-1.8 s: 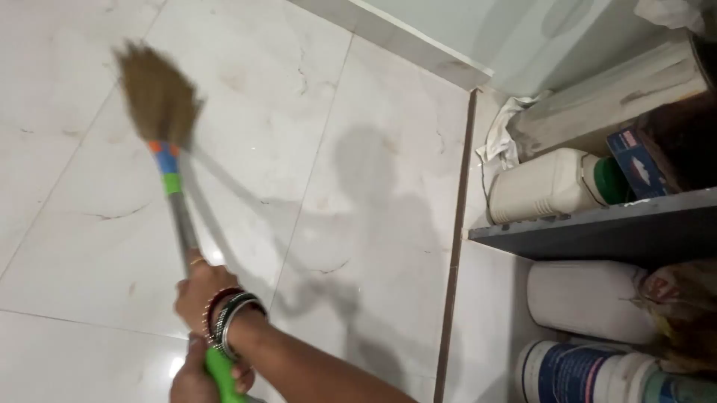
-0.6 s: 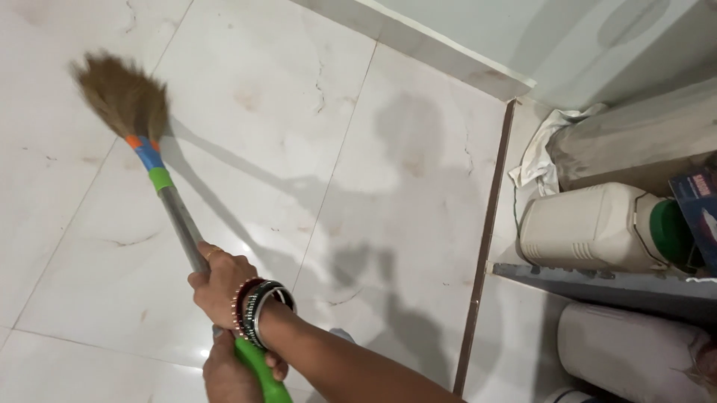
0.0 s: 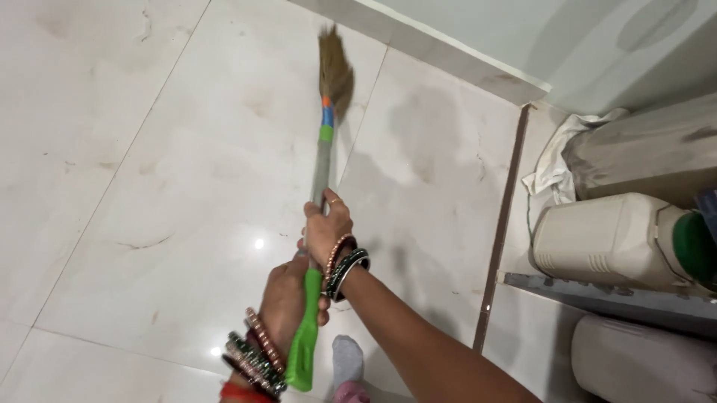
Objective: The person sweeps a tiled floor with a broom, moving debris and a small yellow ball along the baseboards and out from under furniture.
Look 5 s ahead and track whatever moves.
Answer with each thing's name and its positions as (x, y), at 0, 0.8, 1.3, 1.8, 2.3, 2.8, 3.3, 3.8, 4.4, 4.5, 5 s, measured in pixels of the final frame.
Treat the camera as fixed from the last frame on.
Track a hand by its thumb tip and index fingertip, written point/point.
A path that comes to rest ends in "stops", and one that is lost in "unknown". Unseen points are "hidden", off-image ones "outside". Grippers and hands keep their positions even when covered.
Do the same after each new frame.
grass broom with green handle: (322, 174) (324, 143) (471, 189) (469, 168) (502, 184) (499, 171) (427, 139) (327, 124) (328, 119) (307, 126) (299, 93)
left hand: (303, 255)/(322, 276) (320, 267)/(337, 274) (430, 242)/(421, 263) (432, 231)/(441, 252) (472, 221)/(478, 247) (473, 272)/(477, 288) (392, 194)/(402, 213) (320, 218)/(340, 234) (324, 198)/(340, 217) (307, 214)/(328, 233) (305, 201)/(326, 216)
right hand: (308, 204)/(325, 188) (317, 204)/(329, 184) (448, 213)/(455, 212) (447, 195)/(456, 188) (482, 199)/(484, 195) (484, 219)/(489, 211) (405, 163)/(418, 160) (325, 171)/(337, 157) (324, 156)/(339, 146) (304, 167)/(320, 153) (300, 145)/(316, 128)

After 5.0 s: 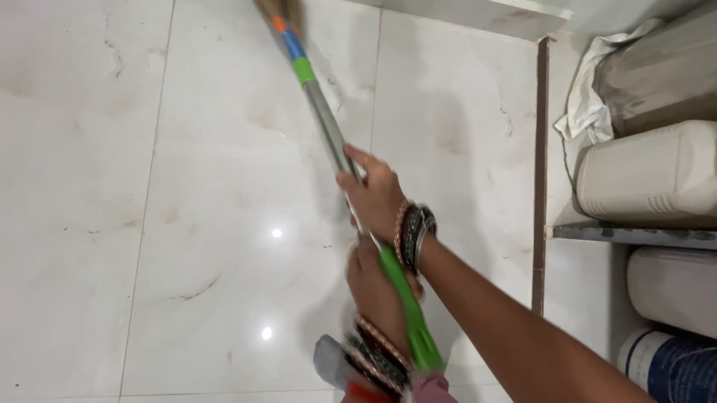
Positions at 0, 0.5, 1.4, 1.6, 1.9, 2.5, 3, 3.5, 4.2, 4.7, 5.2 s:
grass broom with green handle: (325, 118) (262, 127) (308, 101) (315, 118) (240, 173) (269, 126) (218, 182) (177, 169) (178, 248) (233, 194) (144, 355)
left hand: (364, 237)/(390, 246) (353, 264)/(373, 258) (353, 209)/(380, 217) (342, 202)/(369, 215) (304, 272)/(331, 273) (294, 201)/(329, 216) (270, 283)/(301, 286) (311, 267)/(330, 254) (274, 303)/(308, 289) (298, 272)/(329, 270) (261, 395)/(286, 376)
right hand: (341, 176)/(348, 146) (303, 202)/(305, 167) (334, 160)/(338, 133) (324, 158)/(331, 136) (269, 224)/(274, 190) (279, 166)/(293, 141) (245, 240)/(252, 203) (243, 225)/(236, 187) (230, 279)/(221, 243) (263, 229)/(268, 199) (205, 377)/(193, 340)

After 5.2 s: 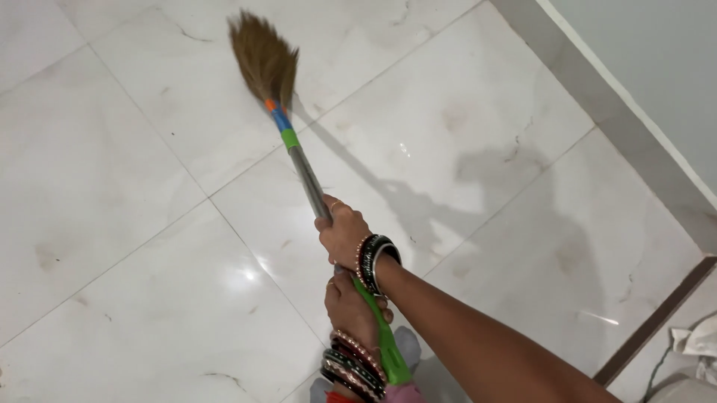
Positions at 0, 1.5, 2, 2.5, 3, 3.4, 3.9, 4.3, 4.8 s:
grass broom with green handle: (305, 174) (299, 184) (233, 232) (384, 216) (257, 228) (250, 202) (340, 155) (323, 172) (312, 137)
left hand: (336, 270)/(360, 275) (295, 296)/(316, 304) (252, 348)/(276, 360) (330, 309)/(346, 330) (258, 339)/(288, 349) (244, 224)/(267, 236) (347, 198)/(354, 206) (327, 203)/(330, 207) (317, 175)/(322, 178)
right hand: (320, 222)/(325, 197) (295, 232)/(317, 202) (235, 292)/(259, 254) (352, 256)/(378, 235) (255, 287)/(279, 249) (242, 252)/(269, 230) (367, 260)/(366, 229) (347, 249)/(348, 222) (372, 247)/(371, 209)

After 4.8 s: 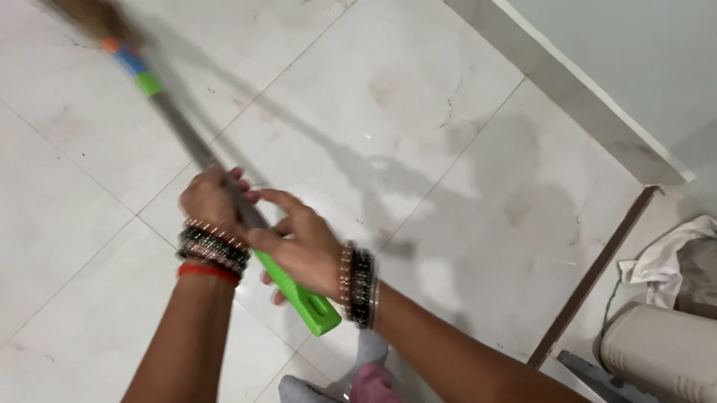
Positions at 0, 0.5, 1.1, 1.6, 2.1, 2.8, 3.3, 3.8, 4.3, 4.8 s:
grass broom with green handle: (183, 129) (218, 146) (254, 56) (188, 102) outside (247, 1) outside (220, 0) outside outside
left hand: (214, 168)/(223, 171) (234, 172)/(247, 172) (292, 98)/(271, 99) (227, 130)/(229, 135) (272, 54)/(245, 60) (293, 45)/(255, 52) (354, 29)/(325, 25) (271, 45)/(234, 56) (304, 1)/(272, 10) (216, 4)/(179, 25)
right hand: (252, 234)/(259, 194) (268, 205)/(259, 195) (303, 171)/(309, 122) (234, 178)/(240, 150) (263, 119)/(272, 75) (332, 67)/(323, 49) (356, 51)/(362, 22) (317, 48)/(299, 26) (311, 27)/(307, 4) (248, 6)/outside

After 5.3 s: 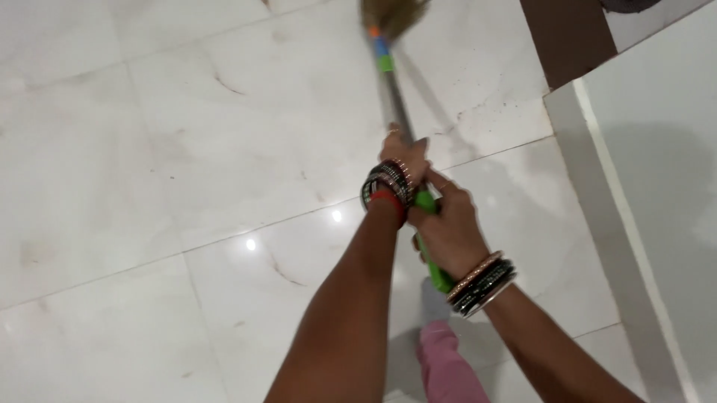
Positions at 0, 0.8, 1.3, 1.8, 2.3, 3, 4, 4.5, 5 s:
grass broom with green handle: (397, 100) (470, 44) (421, 19) outside (385, 8) (281, 19) (190, 18) (109, 48) (217, 58)
left hand: (427, 154)/(413, 130) (484, 91)/(449, 74) (448, 81)/(404, 69) (495, 36)/(474, 35) (403, 70)/(386, 68) (335, 98)/(305, 90) (241, 65)/(227, 63) (206, 93)/(172, 95) (270, 100)/(245, 101)
right hand: (414, 217)/(421, 173) (484, 143)/(488, 111) (481, 153)/(474, 110) (482, 62)/(488, 43) (400, 109)/(411, 71) (354, 159)/(350, 106) (228, 105)/(231, 74) (218, 140)/(206, 100) (260, 148)/(268, 116)

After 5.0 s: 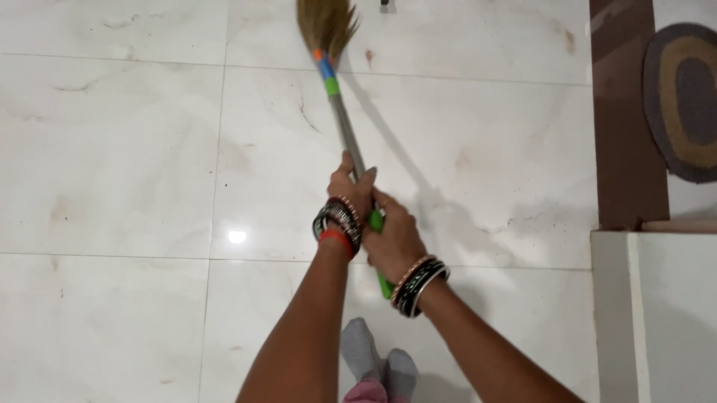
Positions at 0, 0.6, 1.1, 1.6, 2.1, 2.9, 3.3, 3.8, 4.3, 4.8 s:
grass broom with green handle: (344, 123) (298, 147) (257, 190) (216, 179) (221, 208) (222, 251) (157, 282) (128, 282) (116, 297) (206, 260)
left hand: (371, 170)/(343, 157) (360, 202)/(322, 187) (297, 228)/(278, 220) (258, 249)/(225, 227) (218, 279)/(232, 296) (215, 323)/(232, 354) (155, 350)/(176, 378) (134, 376)/(160, 391) (132, 378)/(162, 392) (203, 353)/(224, 375)
right hand: (361, 223)/(371, 190) (370, 276)/(364, 231) (275, 292)/(291, 253) (267, 314)/(270, 286) (220, 258)/(240, 241) (216, 296)/(246, 263) (154, 327)/(179, 291) (125, 334)/(156, 296) (115, 349)/(145, 300) (195, 315)/(227, 275)

